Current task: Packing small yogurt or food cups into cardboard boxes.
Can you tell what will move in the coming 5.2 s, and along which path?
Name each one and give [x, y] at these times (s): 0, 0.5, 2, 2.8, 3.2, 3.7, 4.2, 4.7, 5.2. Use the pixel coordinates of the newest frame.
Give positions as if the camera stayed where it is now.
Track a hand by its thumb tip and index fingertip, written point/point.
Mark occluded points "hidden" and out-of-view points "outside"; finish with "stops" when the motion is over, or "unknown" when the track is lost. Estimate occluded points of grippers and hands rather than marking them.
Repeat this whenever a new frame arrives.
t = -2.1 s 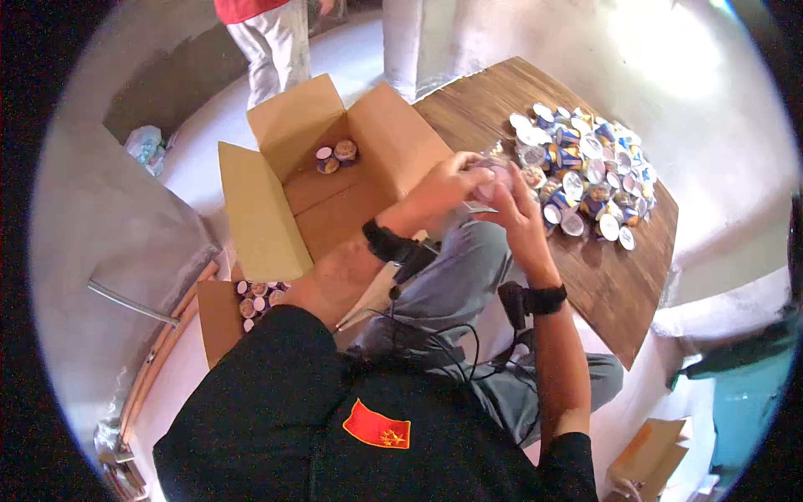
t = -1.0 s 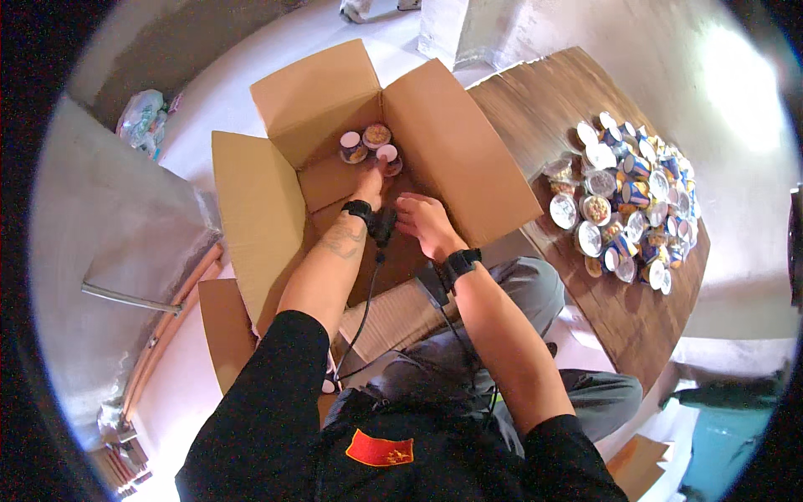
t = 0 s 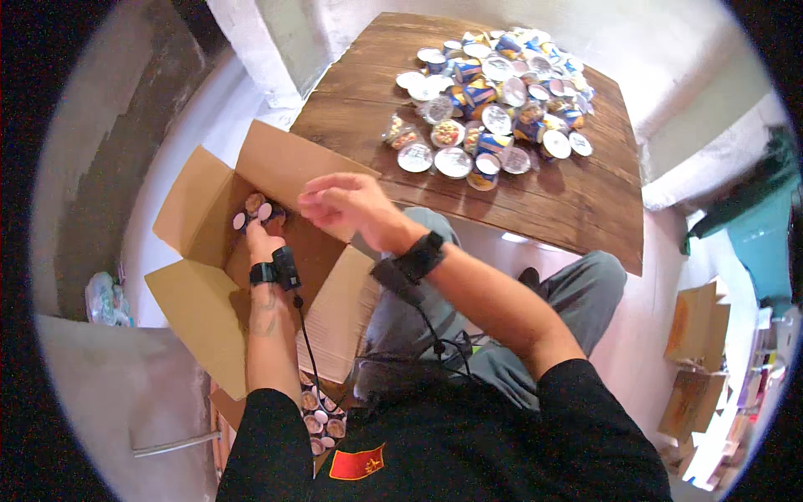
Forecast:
blue yogurt cup with clear topping lid: [269, 215] [290, 209] stops
blue and yellow yogurt cup: [484, 171] [484, 171] [501, 190] [515, 195] [512, 193] [513, 194] [517, 194] [527, 200] [529, 201]
clear topping lid with cereal: [514, 161] [514, 161] [514, 161] [514, 161] [514, 161] [527, 166] [561, 168] [555, 189] [541, 196]
left hand: [264, 214]/[265, 204] [411, 112]/[416, 105] [491, 177]/[491, 187] [508, 183]/[514, 185] [513, 181]/[511, 183] [513, 185]/[511, 184] [517, 187]/[518, 187] [530, 193]/[527, 191] [517, 183]/[526, 190]
right hand: [323, 195]/[311, 190] [557, 156]/[545, 149] [564, 193]/[562, 188] [536, 205]/[533, 203] [531, 200]/[531, 198] [539, 181]/[536, 170] [578, 173]/[575, 169] [575, 194]/[565, 192] [562, 196]/[553, 193]

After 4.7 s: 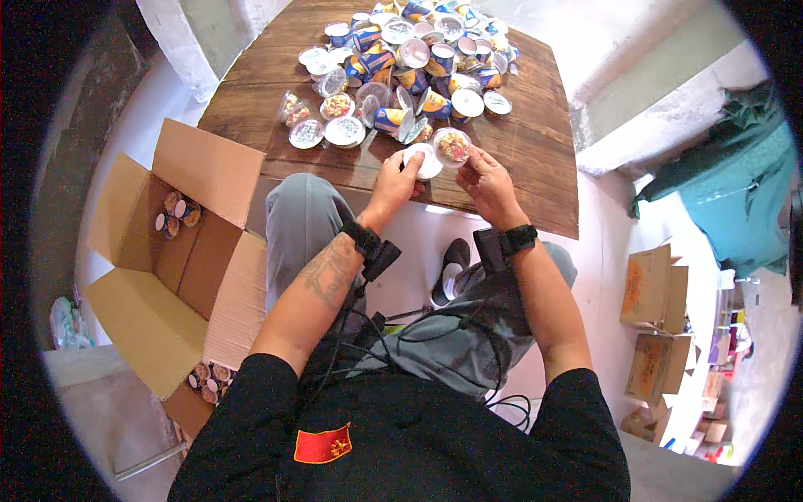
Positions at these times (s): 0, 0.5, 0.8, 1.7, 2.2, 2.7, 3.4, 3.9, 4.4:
blue and yellow yogurt cup: [422, 162] [423, 164] [425, 169] [426, 168] [445, 154] [448, 167] stops
clear topping lid with cereal: [452, 147] [436, 156] [427, 157] [428, 157] [455, 141] stops
left hand: [421, 154]/[420, 153] [405, 145]/[419, 152] [405, 147]/[420, 152] [409, 150]/[426, 153] [444, 158]/[435, 133] [455, 193]/[461, 148] [455, 196]/[455, 150] [453, 190]/[449, 145] [451, 186]/[447, 145]
right hand: [474, 149]/[463, 148] [458, 153]/[448, 151] [446, 155]/[437, 156] [445, 161]/[436, 153] [476, 145]/[448, 149] [474, 150]/[444, 165] [473, 149]/[447, 150] [483, 141]/[454, 138] [483, 137]/[451, 137]

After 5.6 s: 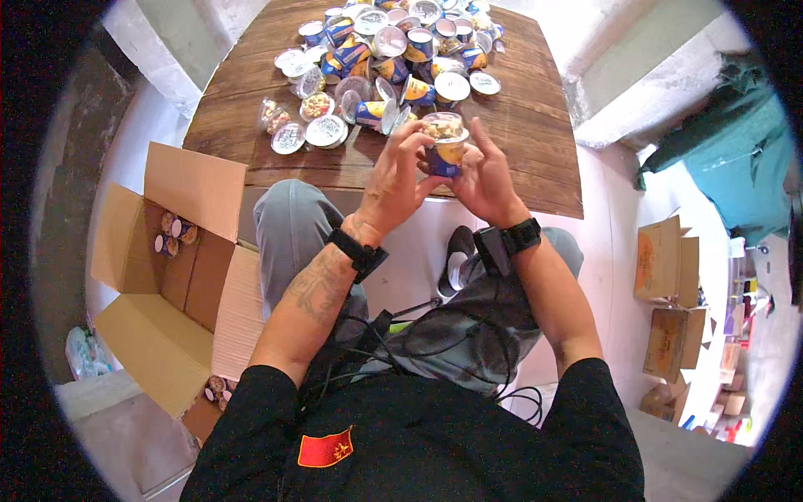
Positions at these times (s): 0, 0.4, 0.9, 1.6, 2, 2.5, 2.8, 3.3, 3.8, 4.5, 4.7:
blue and yellow yogurt cup: [444, 154] [440, 154] [439, 155] [443, 155] [443, 153] [434, 148] [435, 146] [429, 152] [420, 155] [365, 152] [304, 166]
clear topping lid with cereal: [443, 127] [439, 128] [438, 127] [437, 128] [436, 127] [429, 134] [436, 135] [429, 143] [421, 149] [366, 122] [300, 136]
left hand: [441, 178]/[430, 136] [444, 181]/[436, 137] [438, 178]/[428, 137] [440, 177]/[425, 137] [442, 178]/[423, 136] [432, 147]/[421, 124] [425, 149]/[422, 117] [403, 136]/[420, 127] [400, 134]/[419, 139] [334, 115]/[357, 158] [278, 150]/[290, 162]
right hand: [474, 123]/[432, 126] [468, 127]/[432, 131] [468, 127]/[434, 128] [468, 128]/[436, 128] [465, 126]/[436, 129] [457, 131]/[438, 125] [464, 134]/[442, 129] [457, 133]/[436, 137] [453, 133]/[427, 141] [392, 111]/[360, 137] [319, 125]/[299, 151]

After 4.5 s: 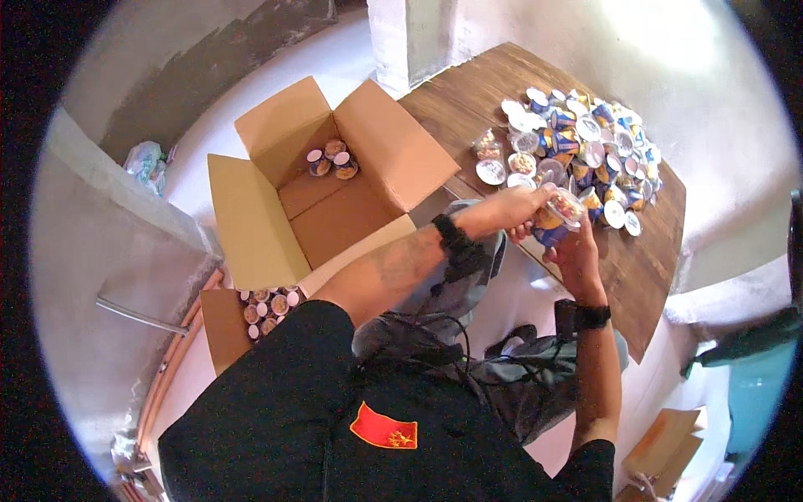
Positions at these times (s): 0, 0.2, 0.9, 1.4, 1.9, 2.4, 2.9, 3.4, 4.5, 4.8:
blue and yellow yogurt cup: [551, 223] [511, 203] [377, 193] [358, 195] [347, 200] [323, 196] [291, 181] [297, 176] [310, 172] [310, 172]
clear topping lid with cereal: [565, 205] [522, 182] [383, 173] [363, 176] [345, 189] [323, 190] [289, 176] [294, 171] [308, 168] [308, 168]
left hand: [552, 186]/[542, 223] [511, 180]/[498, 191] [377, 168]/[383, 181] [359, 176]/[366, 186] [350, 181]/[358, 184] [324, 188]/[324, 186] [289, 177]/[290, 178] [294, 172]/[296, 174] [372, 110]/[377, 108] [515, 145]/[520, 139]
right hand: [585, 210]/[552, 211] [542, 185]/[512, 190] [400, 165]/[392, 201] [376, 172]/[373, 205] [357, 196]/[353, 204] [368, 198]/[369, 200] [355, 199]/[357, 198] [358, 199]/[360, 198] [514, 155]/[498, 168] [603, 208]/[597, 203]

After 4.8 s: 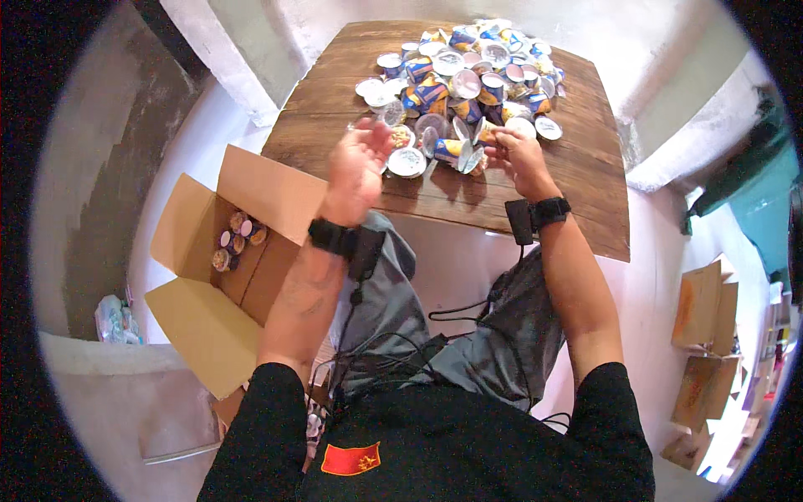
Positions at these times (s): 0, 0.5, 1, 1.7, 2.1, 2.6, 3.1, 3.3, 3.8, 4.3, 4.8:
blue and yellow yogurt cup: [452, 151] [453, 151] [460, 161] [460, 182] [460, 181] [461, 180] [463, 179] [463, 179] [464, 178] [470, 180] [472, 185]
clear topping lid with cereal: [474, 161] [467, 160] [507, 167] [532, 172] [532, 172] [532, 172] [527, 170] [525, 169] [516, 158] [495, 160] [476, 177]
left hand: [366, 131]/[369, 121] [457, 152]/[448, 137] [451, 158]/[449, 151] [446, 180]/[446, 175] [447, 178]/[448, 172] [449, 172]/[461, 168] [456, 170]/[465, 170] [457, 173]/[463, 170] [461, 176]/[465, 169] [468, 176]/[473, 171] [456, 164]/[472, 171]
right hand: [497, 133]/[489, 131] [470, 147]/[479, 159] [522, 158]/[519, 156] [480, 169]/[478, 161] [487, 175]/[491, 166] [479, 163]/[477, 155] [506, 177]/[504, 165] [528, 184]/[529, 176] [530, 164]/[534, 160] [516, 167]/[510, 163] [494, 176]/[489, 173]

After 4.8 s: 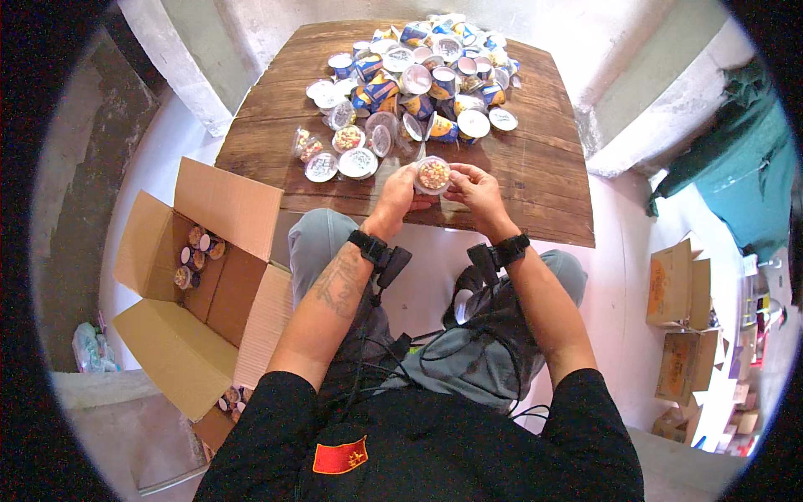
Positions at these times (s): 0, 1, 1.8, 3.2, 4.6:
blue and yellow yogurt cup: [429, 182] [429, 181] [437, 178] [440, 176] [448, 176]
clear topping lid with cereal: [433, 173] [430, 171] [440, 171] [445, 161] [452, 153]
left hand: [412, 161]/[428, 168] [411, 165]/[427, 167] [419, 156]/[429, 164] [420, 157]/[432, 175] [459, 203]/[449, 152]
right hand: [452, 171]/[447, 168] [448, 165]/[442, 168] [460, 159]/[441, 167] [469, 154]/[446, 166] [483, 147]/[447, 152]

